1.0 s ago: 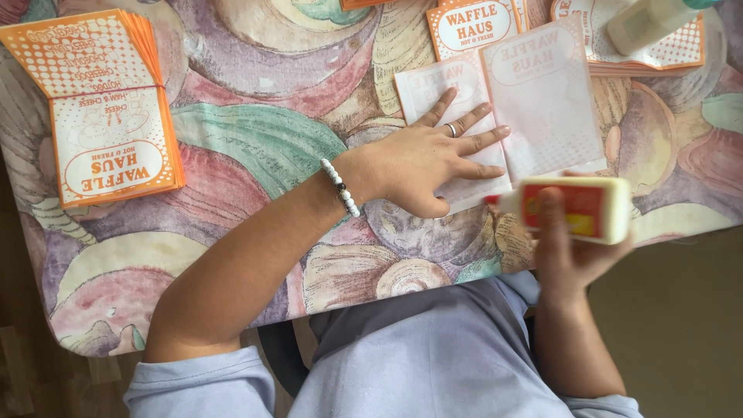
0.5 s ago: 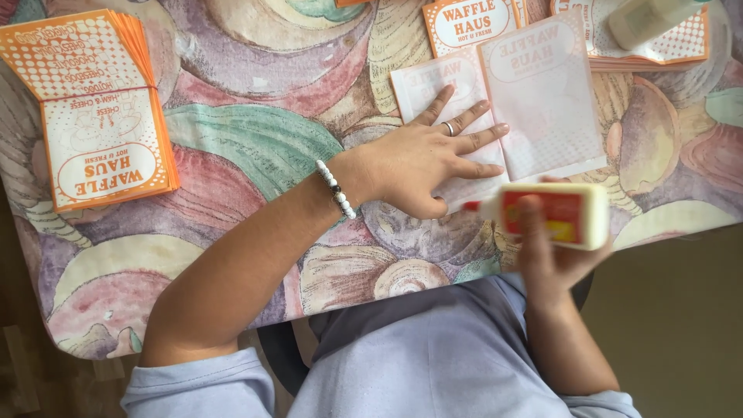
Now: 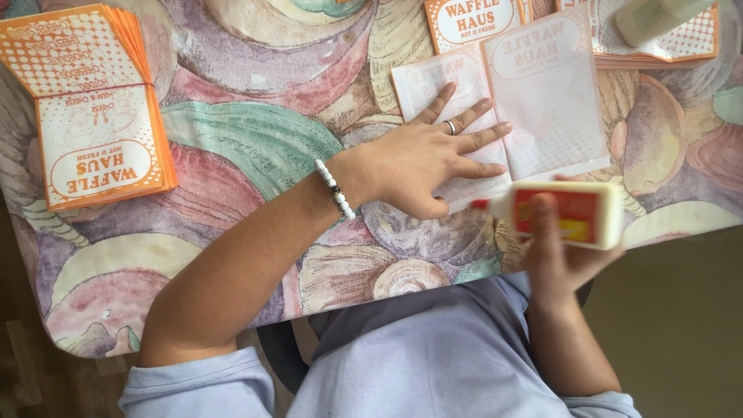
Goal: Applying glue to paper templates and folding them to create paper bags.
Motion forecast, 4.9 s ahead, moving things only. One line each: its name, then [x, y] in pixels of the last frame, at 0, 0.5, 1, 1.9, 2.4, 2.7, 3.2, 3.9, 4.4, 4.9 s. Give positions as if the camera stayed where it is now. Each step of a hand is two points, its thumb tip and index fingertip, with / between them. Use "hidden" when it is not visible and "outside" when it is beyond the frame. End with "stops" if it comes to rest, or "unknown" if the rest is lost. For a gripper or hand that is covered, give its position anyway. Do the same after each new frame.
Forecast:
white glue bottle with red label: [557, 214] [592, 209] [729, 198] [679, 254] [604, 250] [575, 258] [582, 256] [676, 238] [721, 230] [708, 231]
Waffle Haus paper bag template: [499, 108] [499, 108] [457, 133] [528, 139] [531, 131] stops
left hand: [442, 205]/[506, 171] [436, 206]/[503, 171] [462, 183]/[472, 175] [517, 223]/[550, 185] [515, 219]/[552, 181] [514, 219]/[551, 181] [513, 218]/[551, 180] [513, 218]/[553, 181] [512, 220]/[555, 197] [513, 219]/[553, 199]
right hand: [541, 192]/[561, 187] [582, 184]/[592, 181] outside/[723, 173] [646, 239]/[680, 234] [567, 232]/[588, 228] [544, 242]/[567, 232] [555, 237]/[576, 230] [654, 218]/[697, 241] [697, 208]/[732, 229] [688, 209]/[724, 229]

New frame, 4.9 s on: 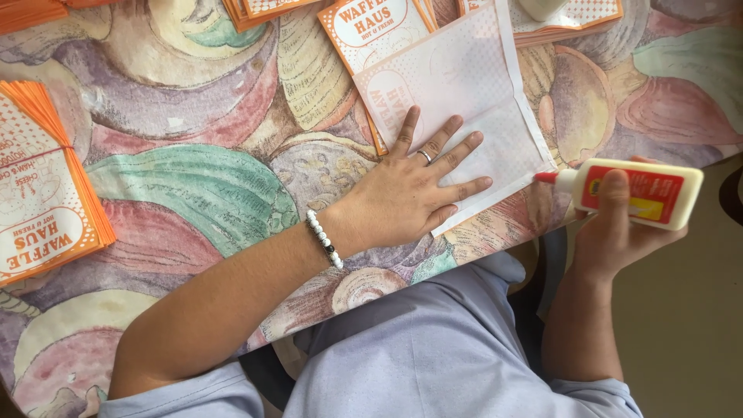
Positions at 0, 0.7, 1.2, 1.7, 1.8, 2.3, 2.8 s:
white glue bottle with red label: [630, 193] [663, 140] [672, 158] stops
Waffle Haus paper bag template: [456, 124] [461, 125] [473, 137] [479, 139] [480, 140] [429, 204] [477, 88]
left hand: [457, 210]/[492, 183] [443, 204]/[476, 186] [420, 203]/[464, 209] [424, 201]/[460, 212] [426, 201]/[460, 217] [334, 91]/[348, 21] [416, 94]/[419, 77]
right hand: [622, 170]/[661, 183] [657, 146]/[659, 140] [550, 138]/[608, 93] [503, 142]/[541, 92] [508, 139]/[532, 108] [530, 130]/[506, 183] [666, 113]/outside

